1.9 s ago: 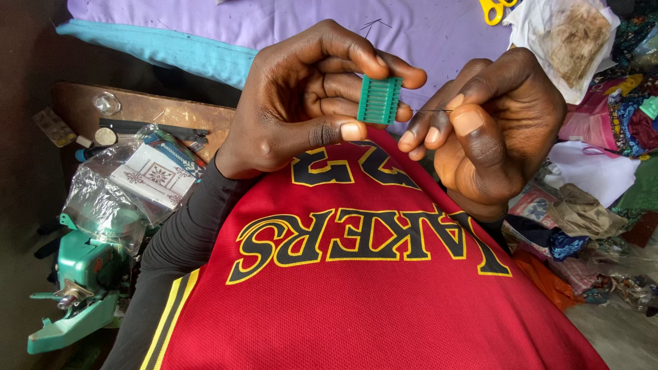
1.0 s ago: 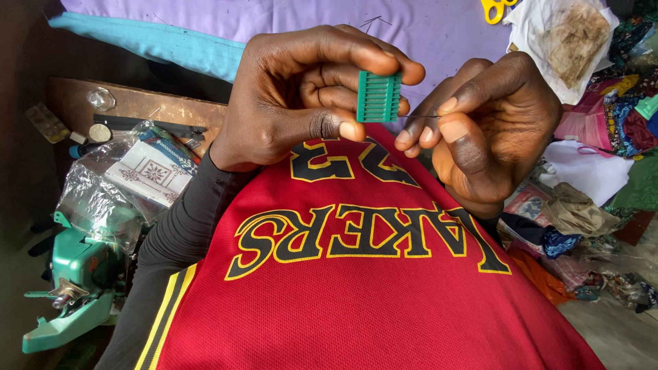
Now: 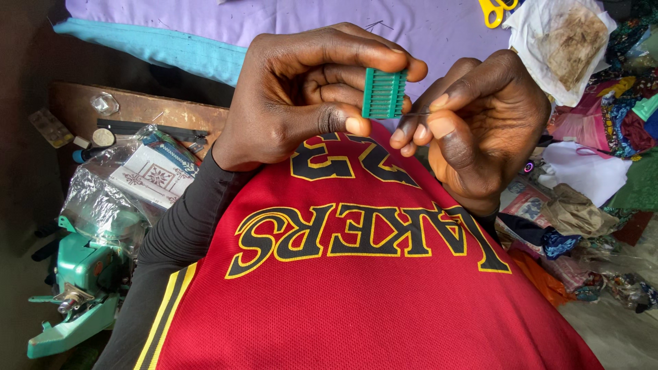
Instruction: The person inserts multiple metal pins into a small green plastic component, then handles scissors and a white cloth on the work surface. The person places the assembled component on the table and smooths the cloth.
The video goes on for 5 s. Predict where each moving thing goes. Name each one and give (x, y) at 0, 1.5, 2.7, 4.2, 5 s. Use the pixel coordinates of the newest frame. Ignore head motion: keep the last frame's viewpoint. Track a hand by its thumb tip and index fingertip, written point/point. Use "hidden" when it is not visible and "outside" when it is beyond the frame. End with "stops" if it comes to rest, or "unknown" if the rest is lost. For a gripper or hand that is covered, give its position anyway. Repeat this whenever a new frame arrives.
green plastic needle holder: (383, 94) (391, 102) (356, 59) (355, 65) (370, 77)
thin metal pin: (413, 113) (408, 119) (370, 88) (372, 81) (385, 95)
left hand: (367, 127)/(383, 64) (377, 122)/(394, 77) (341, 88)/(361, 27) (352, 92)/(368, 31) (364, 106)/(382, 47)
right hand: (444, 116)/(452, 97) (425, 115)/(433, 113) (435, 27)/(437, 17) (384, 54)/(386, 47) (402, 99)/(401, 99)

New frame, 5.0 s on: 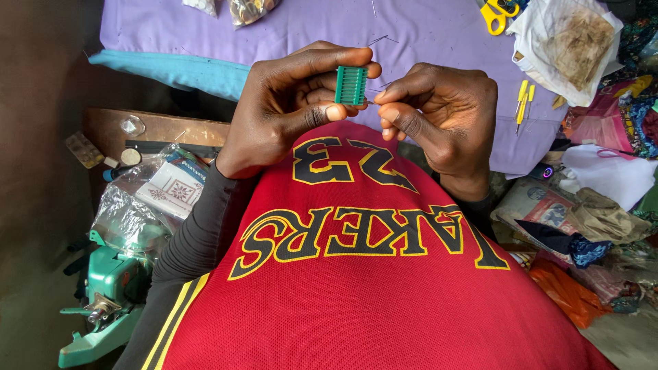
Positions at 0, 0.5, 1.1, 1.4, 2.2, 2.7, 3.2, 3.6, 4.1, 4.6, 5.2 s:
thin metal pin: (376, 90) (368, 104) (374, 104) (372, 103) (375, 103) (384, 99) (385, 98) (383, 99) (380, 99) (376, 101) (372, 100)
left hand: (347, 113)/(360, 57) (348, 119)/(360, 65) (349, 115)/(361, 65) (348, 115)/(359, 64) (355, 120)/(363, 67) (354, 117)/(360, 61) (356, 117)/(362, 62) (357, 116)/(363, 66) (357, 113)/(363, 65) (360, 115)/(366, 69) (356, 111)/(360, 65)
right hand: (387, 104)/(386, 104) (381, 107)/(382, 103) (385, 94)/(396, 90) (385, 92)/(397, 90) (384, 90)/(397, 89) (410, 92)/(405, 87) (409, 97)/(408, 99) (407, 97)/(407, 103) (404, 94)/(403, 107) (395, 95)/(395, 111) (404, 87)/(388, 102)

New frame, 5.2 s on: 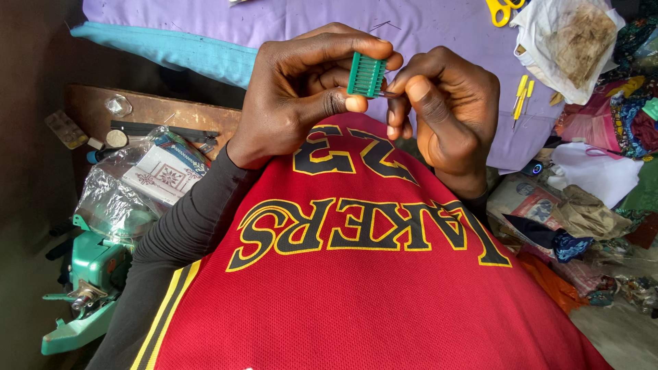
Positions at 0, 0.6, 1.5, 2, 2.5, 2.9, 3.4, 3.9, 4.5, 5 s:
green plastic needle holder: (366, 76) (368, 81) (368, 83) (366, 82) (310, 23) (315, 27) (363, 72) (367, 79) (352, 52) (356, 58)
thin metal pin: (379, 96) hidden hidden hidden hidden (335, 40) hidden hidden (367, 65) (370, 71)
thin metal pin: (383, 92) (381, 99) (382, 101) (382, 98) (357, 65) (336, 36) hidden hidden (368, 64) (371, 69)
left hand: (367, 103)/(376, 55) (365, 111)/(377, 61) (368, 114)/(379, 65) (367, 108)/(375, 61) (323, 52)/(316, 0) (323, 51)/(318, 6) (361, 94)/(370, 53) (365, 99)/(376, 60) (351, 80)/(355, 30) (356, 84)/(363, 33)
right hand: (419, 81)/(400, 96) (409, 94)/(393, 96) (404, 93)/(392, 94) (408, 89)/(393, 97) (495, 38)/(474, 50) (515, 43)/(495, 57) (397, 82)/(387, 84) (399, 85)/(393, 92) (455, 44)/(450, 56) (412, 37)/(406, 39)

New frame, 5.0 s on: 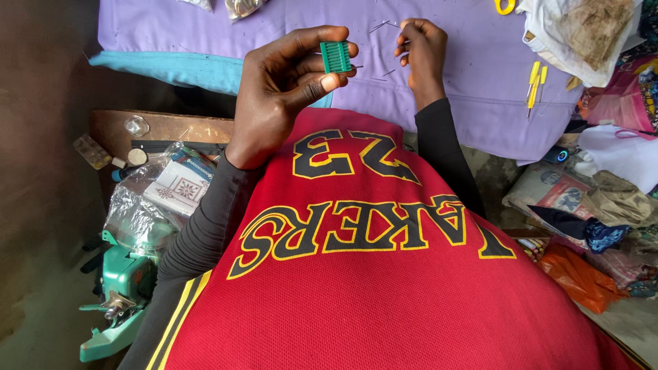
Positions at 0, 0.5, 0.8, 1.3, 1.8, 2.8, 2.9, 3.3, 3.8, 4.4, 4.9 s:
green plastic needle holder: (335, 57) (331, 50) (330, 49) (327, 57) (331, 84) (344, 94) stops
thin metal pin: (388, 73) (388, 73) (393, 73) (367, 38) (336, 112) (294, 136) (288, 138) (252, 145) hidden hidden hidden
left hand: (339, 83)/(339, 30) (333, 70)/(334, 27) (330, 66)/(333, 32) (331, 85)/(332, 32) (334, 117)/(335, 49) (345, 126)/(350, 62) (346, 126)/(350, 61) (343, 119)/(347, 59) (341, 121)/(349, 64) (347, 122)/(356, 68) (345, 119)/(355, 66)
right hand: (406, 24)/(400, 27) (395, 71)/(396, 60) (390, 68)/(392, 66) (395, 40)/(399, 34) (422, 81)/(460, 46) (402, 93)/(444, 52) (401, 95)/(440, 53) (394, 92)/(422, 60) (392, 94)/(389, 88) (388, 96)/(388, 91) (390, 91)/(381, 98)

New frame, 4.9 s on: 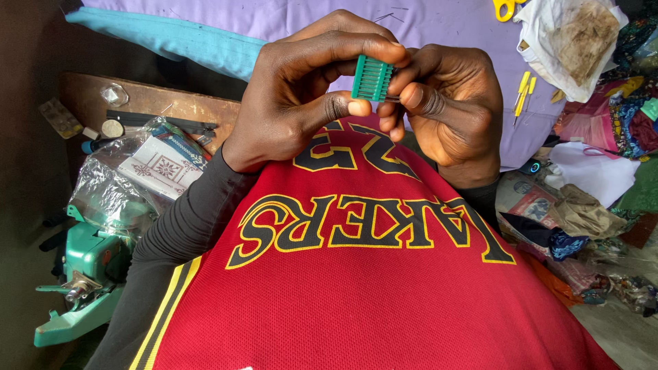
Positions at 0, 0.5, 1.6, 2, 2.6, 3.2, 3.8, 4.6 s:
green plastic needle holder: (372, 79) (374, 80) (371, 77) (368, 54) (377, 59) (376, 65) (379, 79) (379, 78)
left hand: (368, 109)/(387, 57) (376, 110)/(391, 59) (373, 105)/(386, 56) (373, 84)/(383, 35) (379, 87)/(390, 36) (378, 92)/(391, 42) (378, 106)/(398, 58) (379, 106)/(396, 58)
right hand: (413, 88)/(401, 95) (408, 87)/(396, 92) (407, 85)/(398, 89) (434, 23)/(431, 22) (386, 79)/(386, 79) (429, 68)/(430, 64) (413, 90)/(431, 66) (425, 91)/(436, 65)

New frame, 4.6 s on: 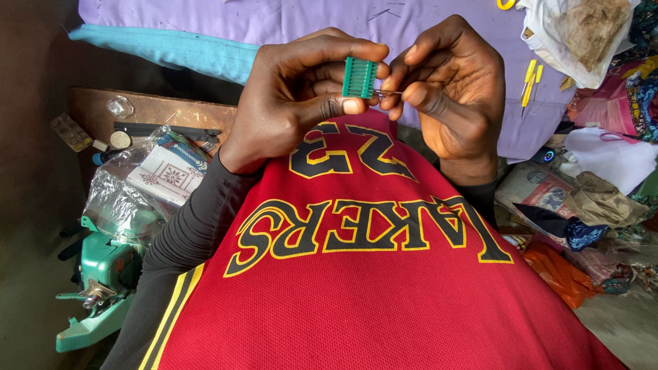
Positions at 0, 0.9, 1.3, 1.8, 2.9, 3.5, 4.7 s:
green plastic needle holder: (360, 78) (354, 78) (356, 80) (357, 80) (352, 68) (361, 89) (357, 113)
thin metal pin: (390, 91) (381, 90) (378, 91) (378, 93) (375, 76) (380, 88) hidden
left hand: (362, 107)/(375, 56) (360, 110)/(368, 58) (359, 109)/(370, 59) (361, 109)/(369, 61) (362, 96)/(364, 49) (349, 100)/(366, 63) (349, 119)/(366, 98)
right hand: (408, 88)/(419, 59) (407, 88)/(396, 93) (401, 88)/(395, 92) (399, 91)/(394, 93) (396, 75)/(385, 80) (399, 86)/(387, 87) (383, 112)/(378, 113)

